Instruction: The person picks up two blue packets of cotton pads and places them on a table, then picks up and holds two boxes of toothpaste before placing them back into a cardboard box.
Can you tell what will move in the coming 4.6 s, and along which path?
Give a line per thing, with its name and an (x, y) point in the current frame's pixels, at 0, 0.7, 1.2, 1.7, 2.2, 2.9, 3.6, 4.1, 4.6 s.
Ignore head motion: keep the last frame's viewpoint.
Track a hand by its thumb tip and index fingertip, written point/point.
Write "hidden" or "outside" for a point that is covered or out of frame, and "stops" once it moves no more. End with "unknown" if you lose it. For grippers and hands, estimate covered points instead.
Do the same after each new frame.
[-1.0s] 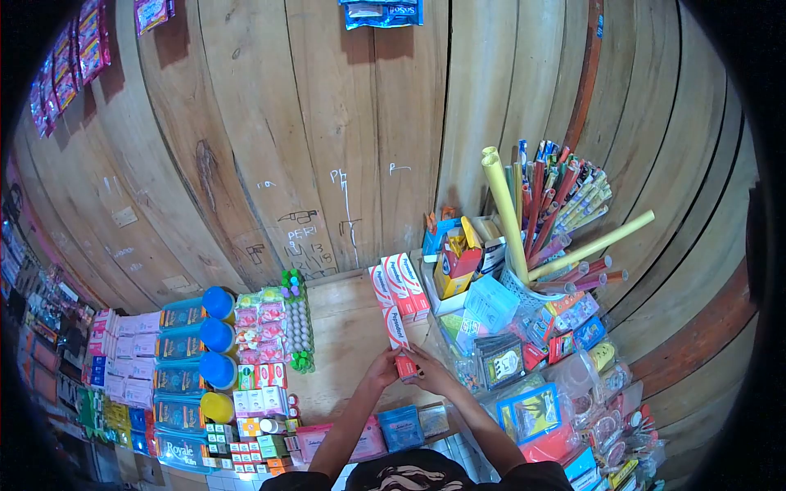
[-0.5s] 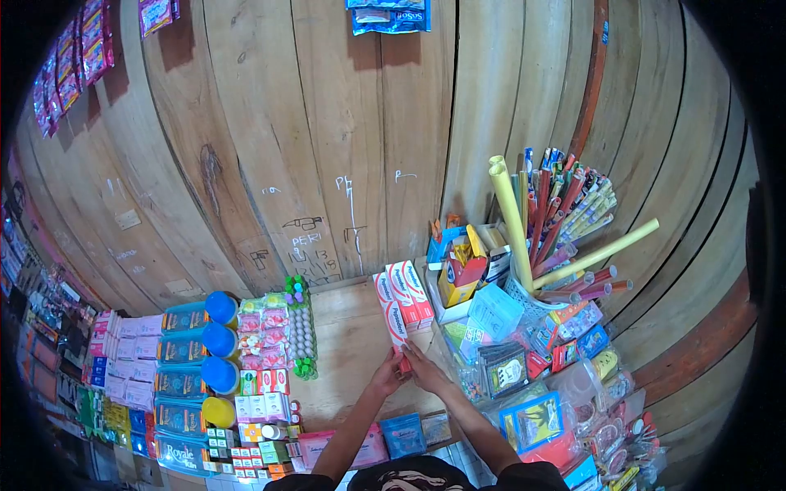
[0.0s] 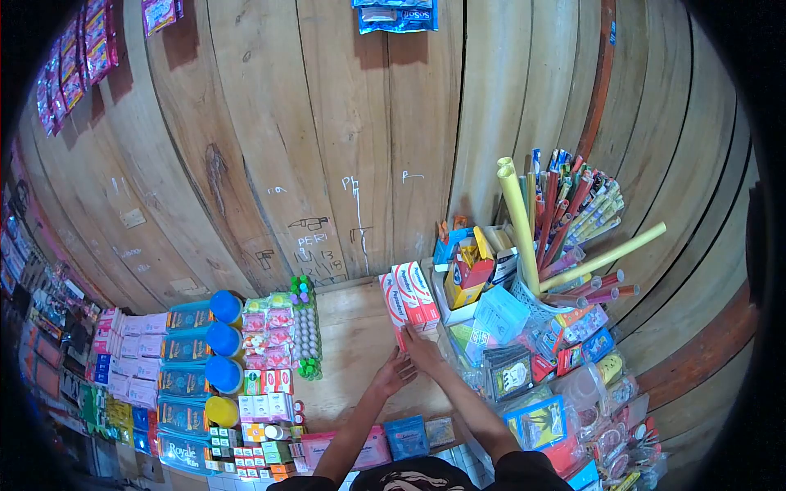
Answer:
red and white Pepsodent toothpaste box: (398, 314) (392, 294) (392, 297) (394, 299) (394, 299) (394, 299) hidden hidden hidden
left hand: (403, 354)/(397, 346) (402, 340)/(393, 332) (398, 349)/(400, 345) (404, 431)/(418, 429) (422, 487)/outside outside outside outside outside
right hand: (408, 343)/(408, 325) (404, 325)/(400, 307) (407, 331)/(400, 308) (415, 403)/(412, 396) (411, 456)/(404, 462) outside outside outside unknown

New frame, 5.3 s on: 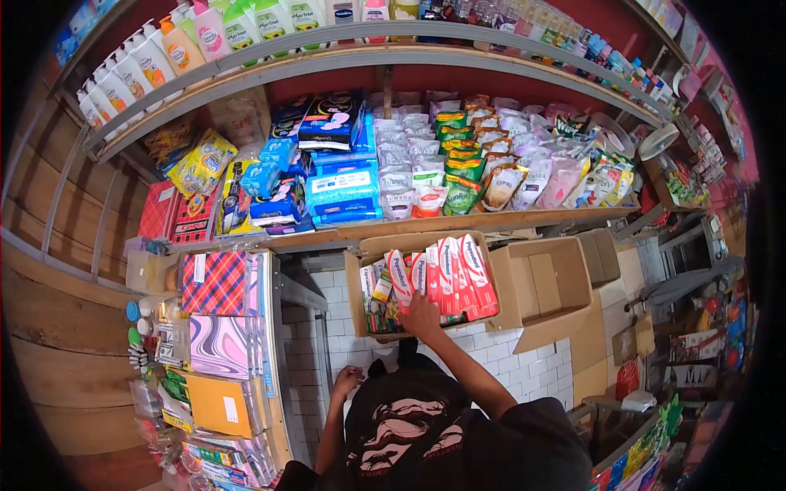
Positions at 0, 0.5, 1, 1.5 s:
left hand: (361, 368)/(361, 371) (365, 339)/(369, 345) (383, 303)/(391, 302) (393, 311)/(396, 299)
right hand: (400, 314)/(420, 297) (403, 298)/(417, 293) (397, 313)/(392, 307) (421, 309)/(435, 305)

